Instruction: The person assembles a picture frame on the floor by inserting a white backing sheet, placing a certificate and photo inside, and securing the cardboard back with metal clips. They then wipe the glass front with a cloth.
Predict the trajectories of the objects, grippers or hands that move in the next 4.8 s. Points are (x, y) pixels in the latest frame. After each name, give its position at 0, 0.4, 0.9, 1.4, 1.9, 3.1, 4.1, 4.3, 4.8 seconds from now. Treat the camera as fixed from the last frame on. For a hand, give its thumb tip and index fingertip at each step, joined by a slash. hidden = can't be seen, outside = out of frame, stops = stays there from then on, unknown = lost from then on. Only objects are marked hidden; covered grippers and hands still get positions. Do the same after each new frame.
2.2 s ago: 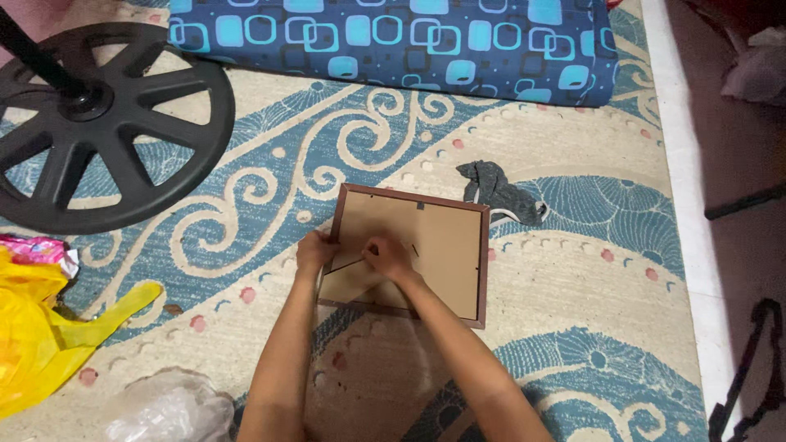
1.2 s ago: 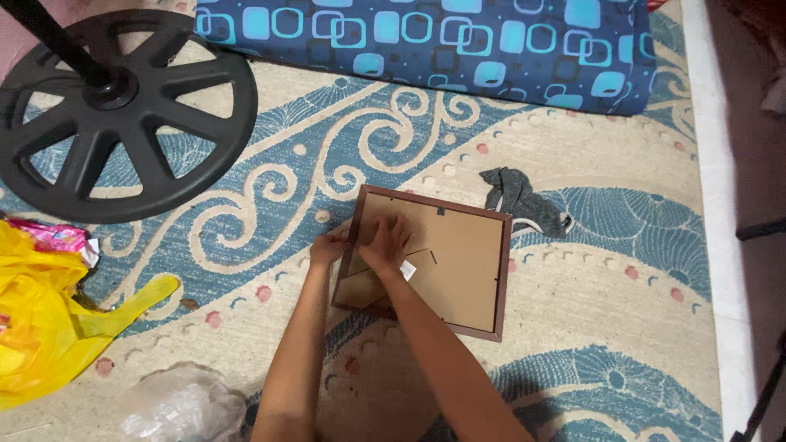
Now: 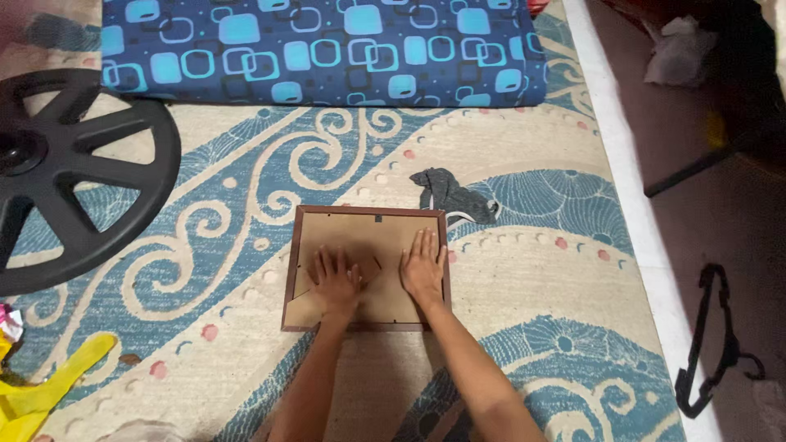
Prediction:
brown wooden picture frame: (367, 268) (367, 268) (367, 268) (371, 277) (387, 190) (353, 216) stops
gray cloth with white trim: (453, 196) (453, 196) (453, 196) (453, 196) (453, 196) (458, 206) (448, 214) (452, 175) (441, 240)
left hand: (355, 266)/(339, 248) (384, 255)/(373, 234) (364, 252)/(346, 226) (325, 255)/(294, 240) (367, 165)/(366, 141) (252, 172)/(258, 188) (342, 163)/(326, 161) stops
right hand: (405, 251)/(422, 230) (391, 250)/(396, 225) (409, 249)/(418, 224) (431, 246)/(448, 242) (425, 189)/(436, 174) (457, 224)/(472, 191) (449, 202)/(456, 203) (442, 182)/(448, 178) (425, 250)/(427, 244)

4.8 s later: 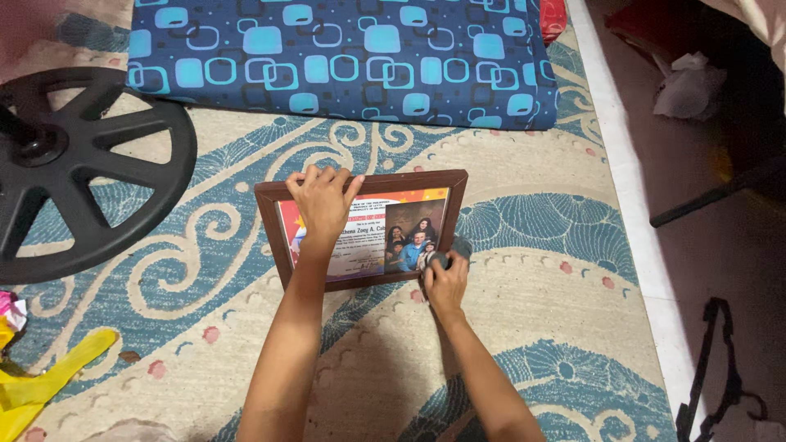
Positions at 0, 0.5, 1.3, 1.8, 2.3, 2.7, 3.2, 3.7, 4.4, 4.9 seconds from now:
gray cloth with white trim: (445, 260) (448, 275) (403, 219) (340, 246) (338, 266) (321, 269) (363, 282) (406, 264) (372, 212) (386, 223)
left hand: (361, 177)/(347, 176) (359, 179)/(345, 179) (310, 178)/(304, 185) (301, 175)/(298, 184) (325, 205)/(299, 183) (327, 204)/(300, 186) (328, 203)/(300, 185) (324, 201)/(294, 184) (317, 188)/(289, 185) (304, 179)/(294, 187)
right hand: (429, 267)/(431, 262) (437, 275)/(437, 273) (376, 224)/(386, 213) (315, 270)/(314, 259) (324, 285)/(320, 278) (317, 286)/(315, 278) (378, 284)/(384, 282) (429, 253)/(433, 247) (361, 225)/(362, 212) (377, 215)/(381, 202)

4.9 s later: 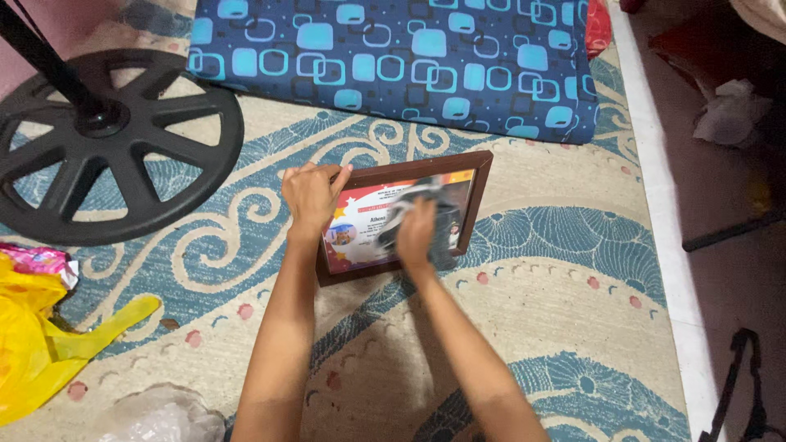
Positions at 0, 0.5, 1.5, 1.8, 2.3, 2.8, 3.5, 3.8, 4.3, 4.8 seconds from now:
brown wooden picture frame: (394, 217) (396, 224) (396, 225) (401, 225) (401, 222) (393, 227) (422, 199) (436, 211) (436, 222) (435, 226)
gray cloth with white trim: (419, 219) (354, 252) (451, 186) (464, 223) (455, 259) (456, 266) (422, 277) (393, 296) (379, 328) (374, 327)
left hand: (351, 168)/(340, 175) (354, 172)/(344, 175) (345, 176)/(341, 188) (346, 173)/(344, 184) (348, 179)/(338, 173) (323, 238)/(323, 242) (342, 220)/(340, 223) (347, 220)/(348, 226) (343, 224)/(350, 233) (344, 223)/(345, 241)
right hand: (411, 210)/(416, 198) (338, 277)/(334, 269) (458, 172)/(463, 172) (497, 205)/(489, 205) (484, 235)/(467, 235) (493, 241)/(476, 237) (447, 257)/(435, 248) (425, 270)/(415, 266) (403, 255)/(391, 251) (404, 254)/(394, 249)

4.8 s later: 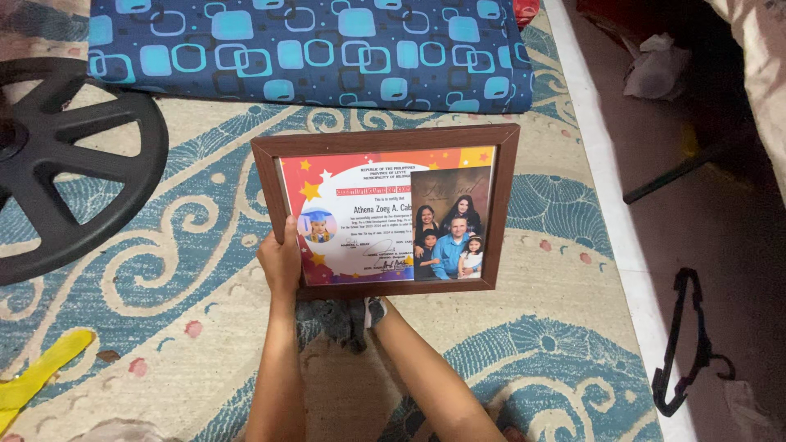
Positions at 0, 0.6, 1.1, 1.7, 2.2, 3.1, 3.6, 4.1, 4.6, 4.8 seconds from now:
brown wooden picture frame: (387, 211) (358, 206) (347, 206) (337, 212) (339, 213) (334, 213) (344, 218) (342, 214) (328, 220) (326, 222)
gray cloth with white trim: (338, 322) (322, 322) (280, 271) (281, 266) (216, 247) (246, 257) (240, 180) (260, 182) (391, 173) (388, 173)
left hand: (291, 219)/(295, 237) (280, 218)/(276, 220) (263, 226)/(266, 210) (254, 254)/(246, 229) (170, 245)/(162, 230) (264, 252)/(244, 245) (243, 158)/(243, 165) (352, 153)/(343, 140) (402, 162)/(410, 150) (395, 166)/(405, 144)
right hand: (361, 244)/(350, 240) (318, 281)/(304, 279) (286, 254)/(276, 247) (284, 248)/(277, 249) (386, 153)/(388, 156) (437, 147)/(421, 156) (445, 149)/(428, 156) (441, 149)/(424, 157) (434, 153)/(421, 148) (431, 151)/(416, 158)

